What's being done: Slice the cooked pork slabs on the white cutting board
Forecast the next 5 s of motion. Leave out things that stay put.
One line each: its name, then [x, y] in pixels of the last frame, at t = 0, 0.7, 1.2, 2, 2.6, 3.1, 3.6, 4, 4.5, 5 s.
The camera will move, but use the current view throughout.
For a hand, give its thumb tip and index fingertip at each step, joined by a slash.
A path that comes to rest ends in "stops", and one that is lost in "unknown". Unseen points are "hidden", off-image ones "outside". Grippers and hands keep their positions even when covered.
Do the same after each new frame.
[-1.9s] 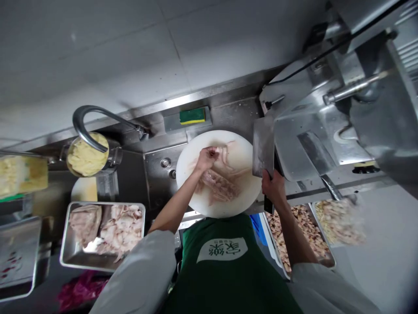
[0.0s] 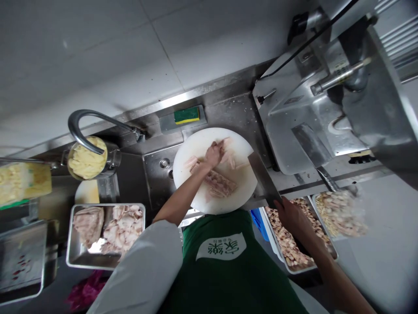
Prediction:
steel cleaver: [263, 179] [250, 153] [219, 174] [251, 183] [217, 188] [127, 237] [151, 207] [250, 196] [271, 182] [225, 173]
cooked pork slab: [218, 182] [219, 181] [190, 141] [220, 142] [220, 142] [220, 142] [220, 142] [220, 142] [211, 151] [212, 182]
bunch of pork trimmings: [223, 153] [227, 159] [227, 159] [216, 184] [215, 184] [106, 235] [80, 262] hidden hidden hidden
left hand: [223, 151]/[225, 148] [208, 185]/[217, 177] [196, 144]/[186, 138] [215, 184]/[212, 177] [226, 190]/[218, 177] [112, 233]/[107, 228] [82, 255]/[81, 251] [191, 157]/[188, 150] [218, 157]/[204, 141] [204, 180]/[201, 176]
right hand: [276, 202]/[277, 207] [262, 175]/[262, 173] [240, 192]/[240, 192] [255, 202]/[263, 210] [220, 213]/[221, 213] [139, 245]/[143, 245] [165, 225]/[170, 225] [253, 221]/[253, 222] [277, 207]/[275, 209] [244, 192]/[241, 193]

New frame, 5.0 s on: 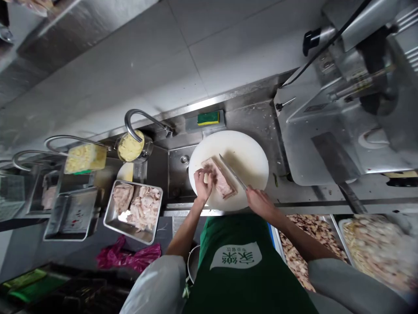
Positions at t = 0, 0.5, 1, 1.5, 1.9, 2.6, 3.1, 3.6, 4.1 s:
steel cleaver: [233, 172] [221, 172] [220, 171] [216, 166] [218, 168] [213, 161] [222, 163] [217, 165] [224, 177]
left hand: [212, 174]/[211, 171] [212, 168]/[213, 168] [215, 169]/[216, 169] [215, 168]/[215, 169] [215, 168]/[216, 167] [215, 167]/[216, 167] [214, 169]/[214, 168] [219, 173]/[219, 172] [222, 179]/[222, 180]
right hand: [249, 193]/[247, 194] [238, 197]/[235, 194] [237, 198]/[234, 196] [235, 194]/[232, 193] [232, 191]/[230, 191] [225, 182]/[226, 181] [236, 182]/[235, 181] [233, 186]/[232, 185] [243, 206]/[239, 204]

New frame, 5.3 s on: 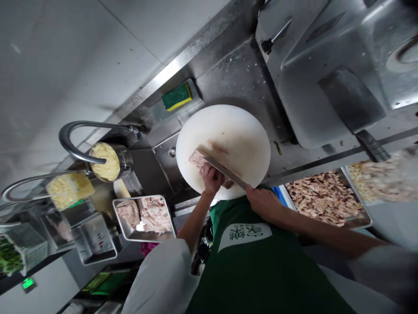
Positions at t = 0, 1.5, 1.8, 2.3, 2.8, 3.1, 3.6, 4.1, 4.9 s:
steel cleaver: [222, 169] [222, 173] [222, 174] [214, 166] [223, 172] [210, 160] [222, 150] [266, 123] [280, 142]
bunch of pork trimmings: [221, 153] [221, 153] [221, 153] [221, 153] [221, 153] [221, 153] [225, 151] [229, 149] [230, 152]
left hand: [220, 171]/[220, 170] [217, 172]/[215, 173] [218, 172]/[216, 172] [217, 171]/[216, 172] [218, 171]/[218, 170] [216, 169]/[217, 168] [216, 170]/[217, 169] [228, 153]/[232, 146] [234, 158]/[239, 154]
right hand: [252, 193]/[247, 193] [251, 195]/[245, 195] [248, 192]/[243, 192] [249, 192]/[244, 191] [244, 187]/[240, 187] [238, 179]/[233, 175] [240, 160]/[244, 159] [275, 150]/[281, 156] [287, 167]/[294, 173]

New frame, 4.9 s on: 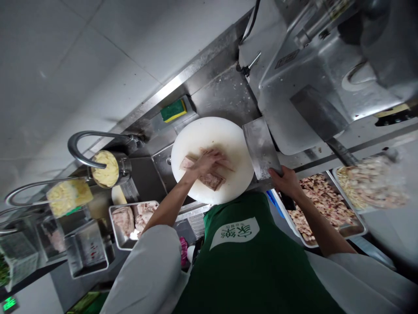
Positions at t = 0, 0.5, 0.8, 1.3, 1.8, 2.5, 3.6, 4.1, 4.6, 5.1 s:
steel cleaver: [262, 148] [266, 147] [238, 154] [237, 152] [265, 155] [230, 156] [144, 219] [141, 239] [213, 198] [259, 171]
cooked pork slab: [203, 173] [203, 173] [203, 173] [203, 173] [203, 173] [203, 173] [203, 173] [203, 173] [203, 173] [207, 159]
bunch of pork trimmings: [218, 158] [222, 145] [217, 149] [217, 152] [222, 147] [216, 153] [142, 243] [136, 245] hidden hidden
left hand: [222, 163]/[227, 159] [227, 146]/[225, 144] [213, 148]/[214, 147] [203, 155]/[205, 152] [223, 153]/[221, 151] [225, 153]/[214, 143] [130, 239]/[129, 238] [127, 240]/[121, 242] [173, 209]/[168, 198] [211, 170]/[202, 158]
right hand: [269, 170]/[276, 176] [273, 170]/[276, 175] [259, 176]/[261, 176] [254, 171]/[256, 171] [274, 174]/[281, 179] [242, 179]/[245, 179] [158, 229]/[161, 227] [153, 245]/[158, 241] [217, 221]/[224, 222] [265, 196]/[267, 196]

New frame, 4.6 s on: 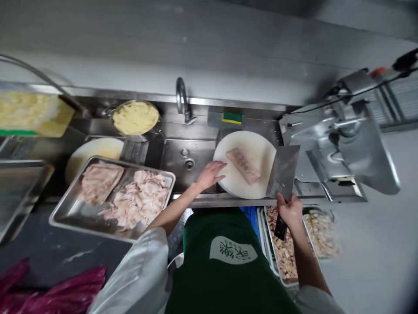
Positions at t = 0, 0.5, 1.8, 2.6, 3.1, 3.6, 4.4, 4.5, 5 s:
steel cleaver: [283, 173] [291, 179] [278, 170] [268, 161] [265, 167] [265, 171] [261, 154] [262, 166] [255, 150]
cooked pork slab: [243, 166] [250, 158] [252, 153] [248, 167] [250, 172] stops
left hand: [224, 178]/[224, 166] [253, 166]/[248, 155] [257, 137]/[252, 141] [249, 177]/[250, 164] [265, 171]/[265, 169] stops
right hand: [277, 194]/[279, 198] [295, 197]/[292, 199] [286, 186]/[283, 188] [283, 178]/[278, 180] [278, 185]/[277, 188] [285, 194]/[280, 197] [275, 174]/[270, 176] [284, 186]/[278, 188] [269, 170]/[263, 171]

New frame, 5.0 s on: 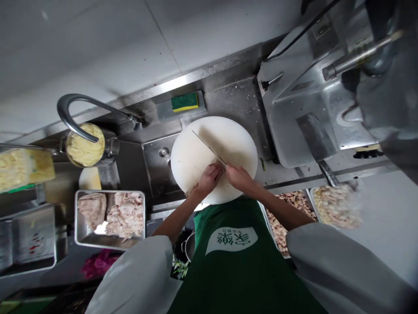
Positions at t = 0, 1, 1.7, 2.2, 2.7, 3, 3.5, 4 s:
steel cleaver: [209, 148] [228, 174] [228, 170] [214, 157] [197, 150] [221, 166] [207, 152] [196, 152]
right hand: [229, 172]/[226, 171] [250, 197]/[248, 199] [246, 189]/[246, 191] [236, 175]/[238, 176] [218, 167]/[220, 169] [245, 186]/[246, 188] [225, 168]/[227, 170] [217, 168]/[219, 168]

